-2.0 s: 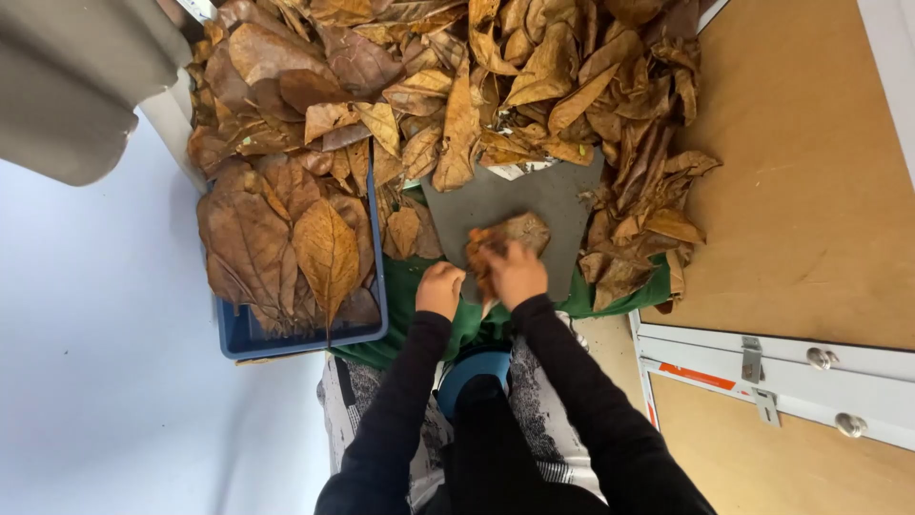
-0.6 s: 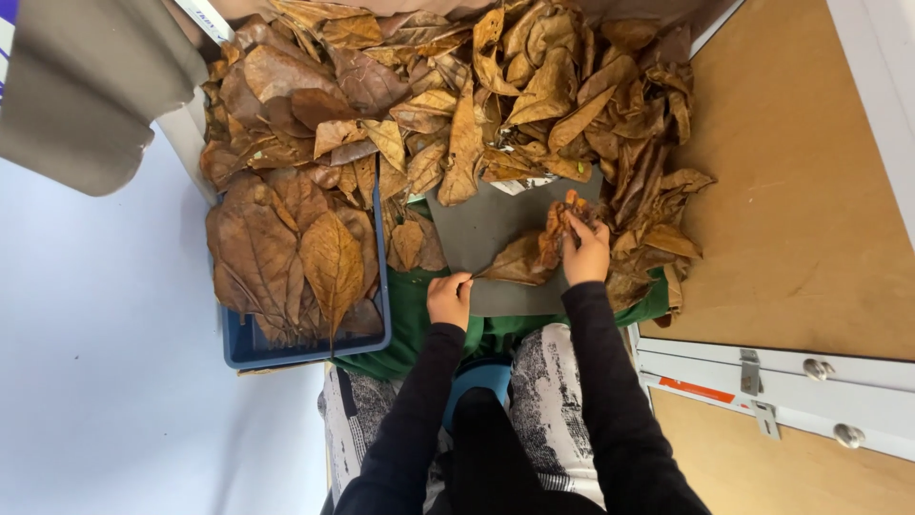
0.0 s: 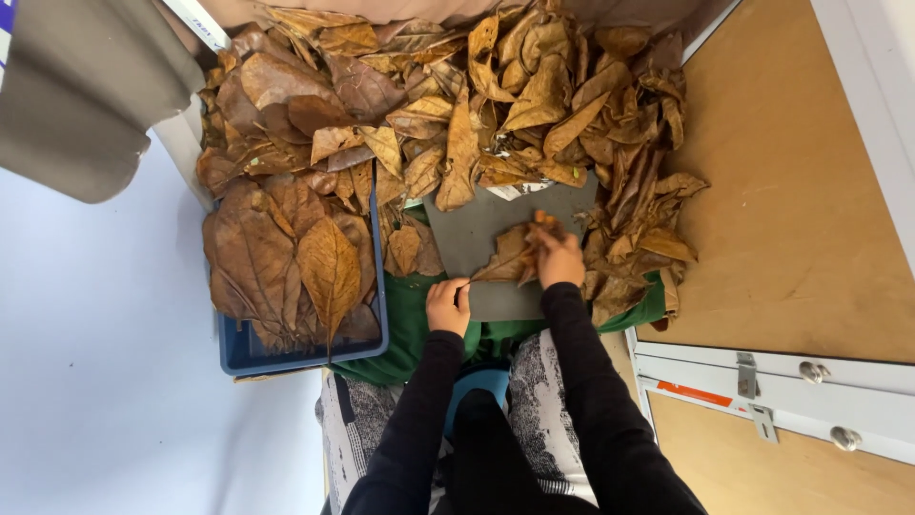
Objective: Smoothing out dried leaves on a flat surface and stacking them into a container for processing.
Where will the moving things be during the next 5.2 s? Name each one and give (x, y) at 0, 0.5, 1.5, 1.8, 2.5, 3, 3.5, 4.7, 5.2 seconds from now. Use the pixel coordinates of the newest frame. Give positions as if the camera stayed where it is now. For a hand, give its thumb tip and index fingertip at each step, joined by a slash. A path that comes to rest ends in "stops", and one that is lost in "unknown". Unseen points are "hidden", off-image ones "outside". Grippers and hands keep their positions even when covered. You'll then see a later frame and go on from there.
crumpled orange-brown wad: (540, 239) (506, 259) (510, 243) (546, 238) (535, 236) (497, 254) (545, 240) (532, 223) (482, 241)
brown dried leaf with long stem: (512, 255) (529, 248) (495, 262) (513, 256) (509, 255) (529, 242) (513, 256) (500, 239) (521, 226)
right hand: (542, 249)/(538, 231) (514, 263)/(509, 242) (517, 248)/(509, 234) (551, 241)/(554, 228) (540, 244)/(537, 226) (502, 258)/(491, 242) (547, 243)/(548, 227) (534, 230)/(524, 215) (488, 248)/(479, 231)

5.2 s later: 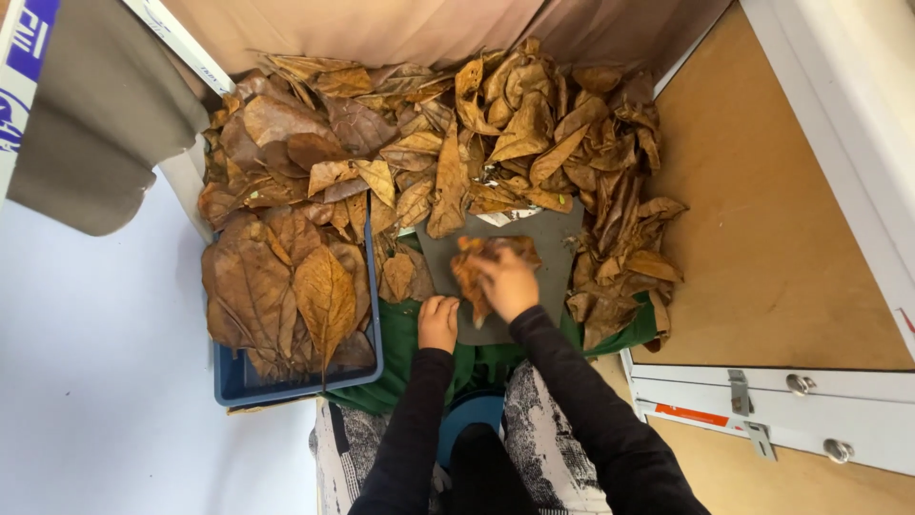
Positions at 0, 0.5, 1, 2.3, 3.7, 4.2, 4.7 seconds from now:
crumpled orange-brown wad: (473, 269) (540, 261) (462, 284) (540, 269) (514, 281) (515, 283) (522, 281)
brown dried leaf with long stem: (512, 255) (501, 270) (512, 262) (496, 271) (261, 277) stops
oval reddish-brown dried leaf: (282, 122) (282, 122) (282, 122) (282, 122) (281, 119) (271, 103) (422, 170)
left hand: (457, 302)/(457, 302) (460, 302)/(459, 303) (458, 301)/(456, 301) (455, 292)/(449, 293) (266, 148)/(246, 145) (246, 109)/(241, 112) (399, 152)/(398, 151)
right hand: (479, 275)/(470, 259) (540, 267)/(541, 252) (472, 287)/(462, 278) (544, 268)/(546, 254) (515, 286)/(516, 266) (516, 287)/(518, 267) (525, 286)/(530, 268)

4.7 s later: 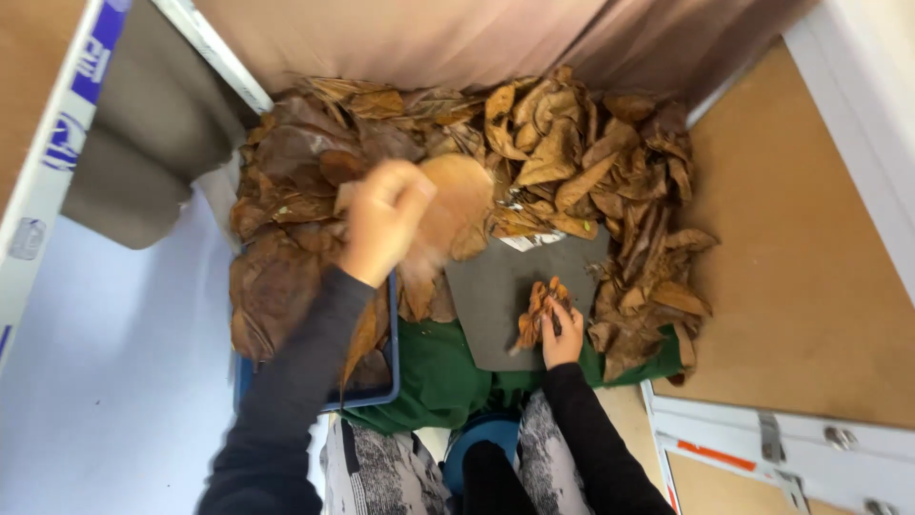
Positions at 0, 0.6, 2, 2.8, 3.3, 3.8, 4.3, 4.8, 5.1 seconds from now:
crumpled orange-brown wad: (543, 309) (569, 327) (553, 313) (541, 314) (543, 314) (545, 314) (544, 311) (547, 305) (548, 304)
oval reddish-brown dried leaf: (450, 200) (511, 290) (510, 284) (510, 284) (510, 284) (510, 284) (507, 286) (512, 279) (510, 278)
left hand: (428, 182)/(428, 181) (506, 346)/(499, 322) (502, 350)/(487, 318) (504, 350)/(487, 317) (503, 351)/(489, 319) (503, 351)/(488, 320) (483, 327)/(483, 318) (480, 316)/(483, 308) (478, 317)/(481, 309)
right hand: (546, 314)/(551, 296) (569, 332)/(578, 313) (557, 316)/(560, 300) (529, 334)/(549, 310) (533, 333)/(551, 314) (537, 328)/(551, 310) (542, 322)/(552, 308) (545, 316)/(554, 303) (547, 314)/(554, 302)

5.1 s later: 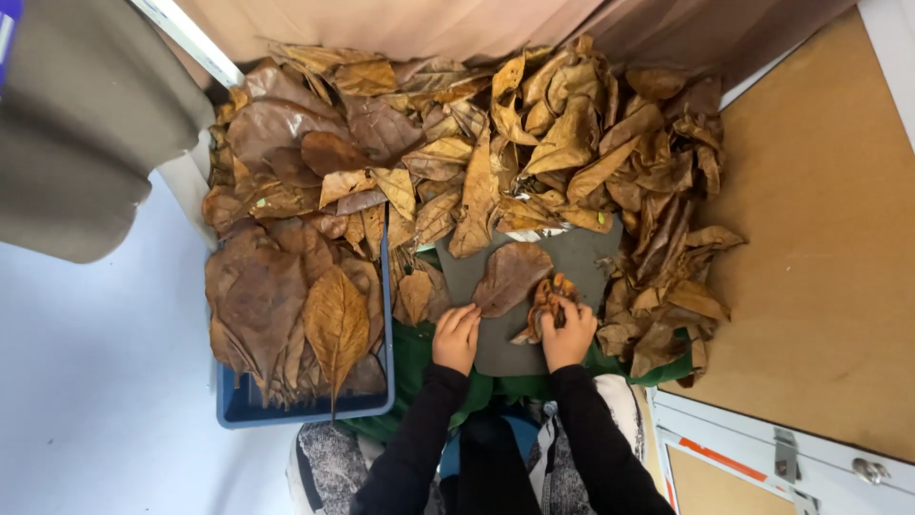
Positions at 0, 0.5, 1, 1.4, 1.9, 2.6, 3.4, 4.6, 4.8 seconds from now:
crumpled orange-brown wad: (552, 302) (499, 280) (523, 269) (532, 261) (484, 281) (524, 253) (532, 252) (536, 278) (584, 277)
oval reddish-brown dried leaf: (512, 276) (515, 263) (506, 282) (509, 288) (537, 276) (509, 290) (510, 294) (513, 296) (525, 291)
right hand: (550, 312)/(558, 300) (502, 295)/(498, 278) (532, 276)/(534, 271) (538, 272)/(532, 254) (494, 296)/(486, 276) (530, 271)/(527, 251) (538, 267)/(538, 247) (540, 294)/(537, 276) (583, 285)/(588, 269)

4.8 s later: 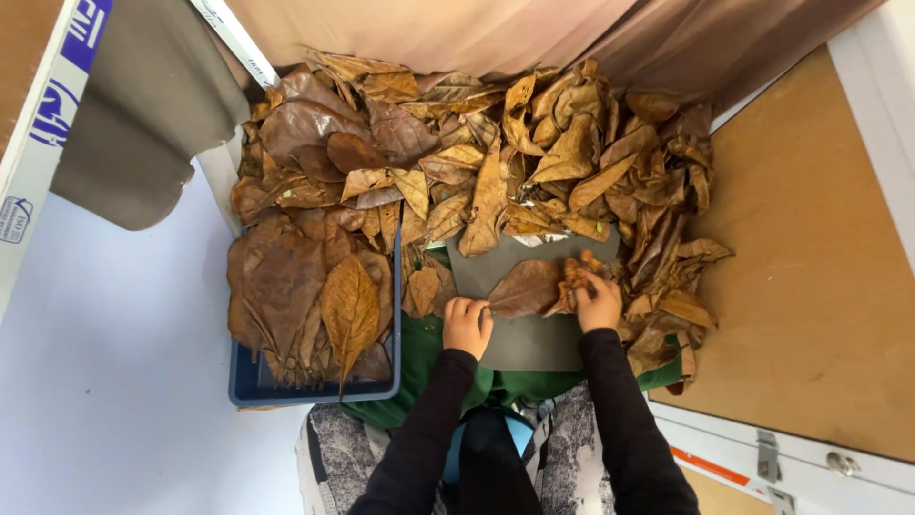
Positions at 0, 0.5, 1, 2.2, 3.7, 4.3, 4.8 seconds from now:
crumpled orange-brown wad: (582, 279) (617, 267) (487, 289) (556, 251) (524, 265) (488, 289) (581, 285)
oval reddish-brown dried leaf: (526, 288) (531, 276) (536, 276) (522, 282) (507, 288) (533, 273) (525, 281)
left hand: (487, 308)/(486, 305) (502, 277)/(501, 279) (489, 312)/(484, 312) (492, 309)/(494, 308) (491, 309)/(492, 308) (484, 311)/(482, 310) (494, 310)/(492, 306)
right hand: (580, 286)/(586, 272) (617, 273)/(630, 258) (495, 303)/(491, 287) (556, 265)/(559, 248) (529, 275)/(524, 260) (498, 301)/(492, 287) (577, 293)/(582, 274)

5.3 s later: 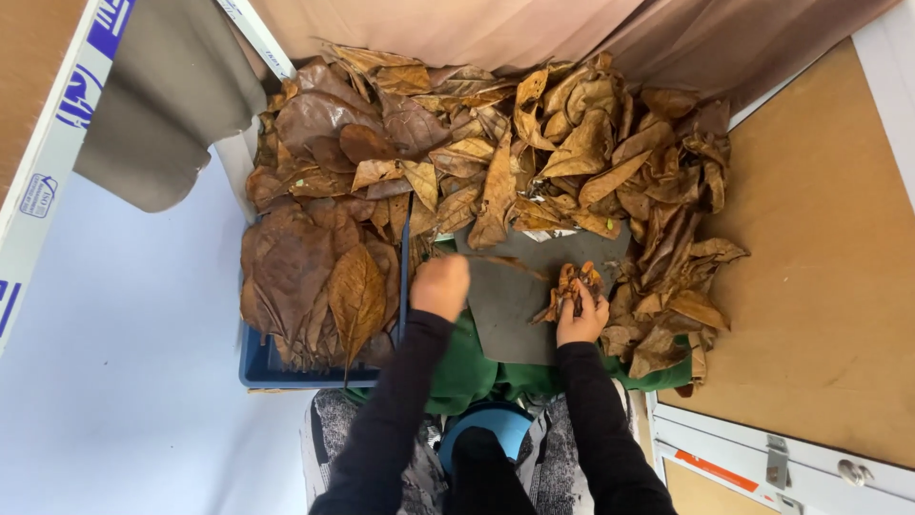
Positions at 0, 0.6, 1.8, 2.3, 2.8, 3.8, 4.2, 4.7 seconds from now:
crumpled orange-brown wad: (575, 290) (573, 287) (573, 289) (575, 288) (647, 297) (568, 259) (533, 280) (575, 264)
oval reddish-brown dried leaf: (503, 265) (376, 307) stops
glossy dark brown dried leaf: (317, 122) (317, 122) (311, 89) (396, 87) (557, 276) (532, 279) (560, 271) (538, 289)
left hand: (456, 263)/(454, 284) (327, 320)/(308, 321) (265, 87)/(268, 94) (357, 78)/(373, 83) (580, 239)/(589, 244) (487, 302)/(489, 303) stops
right hand: (572, 298)/(581, 278) (571, 294)/(580, 275) (571, 298)/(580, 278) (572, 296)/(579, 279) (648, 298)/(670, 293) (573, 270)/(570, 257) (543, 288)/(536, 258) (581, 271)/(568, 247)

